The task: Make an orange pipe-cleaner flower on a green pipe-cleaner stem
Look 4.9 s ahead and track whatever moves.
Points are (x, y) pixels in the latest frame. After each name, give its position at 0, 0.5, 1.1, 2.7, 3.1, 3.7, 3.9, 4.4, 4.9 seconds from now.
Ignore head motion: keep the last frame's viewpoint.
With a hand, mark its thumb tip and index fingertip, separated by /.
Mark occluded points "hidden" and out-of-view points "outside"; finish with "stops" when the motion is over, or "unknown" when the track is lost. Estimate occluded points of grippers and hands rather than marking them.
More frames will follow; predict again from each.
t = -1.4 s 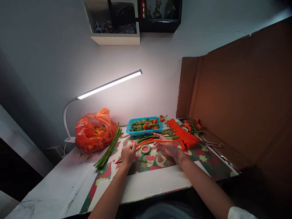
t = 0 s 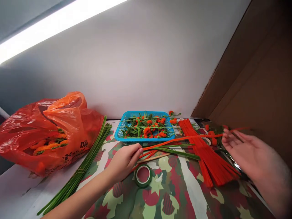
long orange pipe cleaner: (194, 137) (192, 162) (193, 159) (193, 161) (194, 161) (197, 160) stops
green tape roll: (143, 175) (143, 175) (143, 175) (143, 175) (143, 175) (143, 175) (143, 175) (145, 174) (147, 187)
left hand: (142, 149)/(137, 159) (142, 153)/(145, 158) (144, 158)/(143, 164) unknown
right hand: (234, 132)/(234, 129) (157, 153)/(153, 158) (157, 157)/(154, 163) (158, 159)/(155, 165) (158, 159)/(155, 164) (159, 155)/(157, 161) (159, 156)/(158, 163) (158, 159)/(161, 167) (161, 151)/(161, 158)

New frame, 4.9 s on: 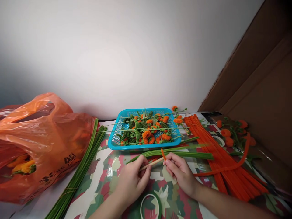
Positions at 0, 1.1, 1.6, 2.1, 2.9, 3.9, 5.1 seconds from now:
long orange pipe cleaner: (214, 172) (216, 170) (211, 170) (212, 169) (213, 169) (218, 169) (223, 178)
wooden stick: (153, 163) (159, 157) (159, 161) (159, 158) (160, 160) (155, 166) (159, 152)
left hand: (149, 165)/(146, 171) (153, 166)/(154, 168) (151, 167)/(149, 172) (150, 167)/(152, 167) (150, 169)/(149, 173) (155, 167)/(152, 174) (153, 164)/(151, 171)
right hand: (165, 160)/(166, 168) (162, 169)/(166, 178) (161, 172)/(165, 180) (160, 174)/(163, 182) (160, 174)/(164, 183) (160, 167)/(161, 174) (159, 173)/(156, 172)

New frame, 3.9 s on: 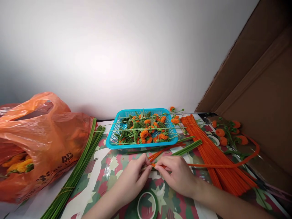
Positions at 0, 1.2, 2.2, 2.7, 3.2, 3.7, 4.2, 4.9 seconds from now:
long orange pipe cleaner: (212, 166) (217, 174) (216, 174) (215, 172) (216, 173) (216, 168) (214, 170) (212, 173)
wooden stick: (153, 165) (157, 156) (157, 178) (158, 160) (160, 165) (157, 174) (159, 161) (162, 167)
left hand: (152, 166)/(149, 172) (150, 163)/(148, 169) (155, 179)/(151, 187) (151, 169)/(151, 177) (150, 171)/(146, 178) (153, 175)/(151, 185) (152, 167)/(148, 175) (150, 174)/(147, 181)
right hand: (158, 166)/(158, 173) (156, 171)/(153, 170) (160, 174)/(163, 178) (158, 171)/(153, 171) (157, 173)/(161, 177) (159, 170)/(165, 175) (159, 173)/(157, 175) (157, 172)/(158, 175)

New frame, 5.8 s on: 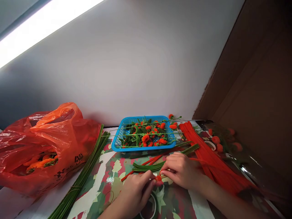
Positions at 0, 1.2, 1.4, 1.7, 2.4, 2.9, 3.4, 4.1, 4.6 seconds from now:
wooden stick: hidden (160, 164) (159, 164) (161, 166) (169, 192) (166, 188) (159, 173) (158, 164) (161, 170)
left hand: (153, 182)/(153, 187) (152, 171)/(150, 180) (151, 171)/(149, 178) (151, 174)/(149, 180) (154, 190)/(152, 197) (155, 188)/(153, 195) (152, 176)/(148, 185) (149, 169)/(147, 177) (151, 176)/(149, 183)
right hand: (161, 171)/(164, 173) (161, 173)/(158, 173) (161, 173)/(158, 173) (161, 173)/(159, 174) (162, 190)/(163, 185) (160, 184)/(162, 180) (162, 168)/(166, 173) (161, 170)/(161, 172) (161, 173)/(162, 176)

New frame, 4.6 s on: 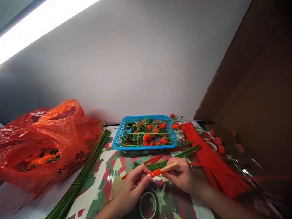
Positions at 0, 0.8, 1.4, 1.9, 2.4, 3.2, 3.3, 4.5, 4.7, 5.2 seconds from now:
long orange pipe cleaner: (198, 164) (199, 170) (200, 171) (196, 172) (198, 175) (199, 177) (199, 177) (200, 179) stops
wooden stick: (162, 170) (167, 180) (165, 187) (159, 167) (160, 164) (163, 171) (163, 172) (160, 168) (162, 170) (163, 175)
left hand: (152, 176)/(150, 182) (154, 180)/(150, 188) (153, 186)/(153, 192) (150, 171)/(148, 178) (151, 170)/(148, 179) (154, 177)/(152, 184) (155, 178)/(153, 186) (153, 174)/(150, 181) (153, 175)/(150, 183) (156, 178)/(151, 187)
right hand: (162, 173)/(163, 176) (162, 182)/(161, 183) (160, 182)/(161, 181) (160, 179)/(160, 182) (165, 166)/(174, 179) (160, 172)/(156, 174) (159, 172)/(156, 174) (161, 167)/(161, 170) (159, 172)/(161, 175) (155, 184)/(158, 180)

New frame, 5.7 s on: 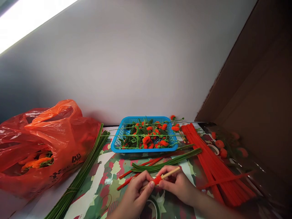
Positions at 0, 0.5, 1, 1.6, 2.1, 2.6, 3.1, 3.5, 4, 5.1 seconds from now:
long orange pipe cleaner: (203, 187) (204, 188) (203, 188) (202, 187) (200, 187) (200, 187) (199, 187) (199, 187) (199, 186) (198, 173)
wooden stick: (162, 177) (162, 178) (164, 182) (164, 185) (164, 184) (165, 184) (164, 182) (164, 181) (164, 182) (168, 205)
left hand: (155, 182)/(151, 190) (154, 183)/(151, 191) (156, 187)/(152, 195) (156, 185)/(151, 195) (156, 185)/(154, 195) (155, 185)/(153, 194) (156, 185)/(153, 196) (156, 182)/(153, 194) (157, 184)/(152, 195) (156, 196)/(153, 204)
right hand: (157, 186)/(157, 180) (158, 188)/(159, 181) (156, 191)/(158, 186) (155, 196)/(157, 190) (156, 191)/(157, 187) (155, 189)/(156, 187) (156, 190)/(157, 188) (156, 188)/(156, 186) (156, 190)/(157, 189) (160, 200)/(161, 203)

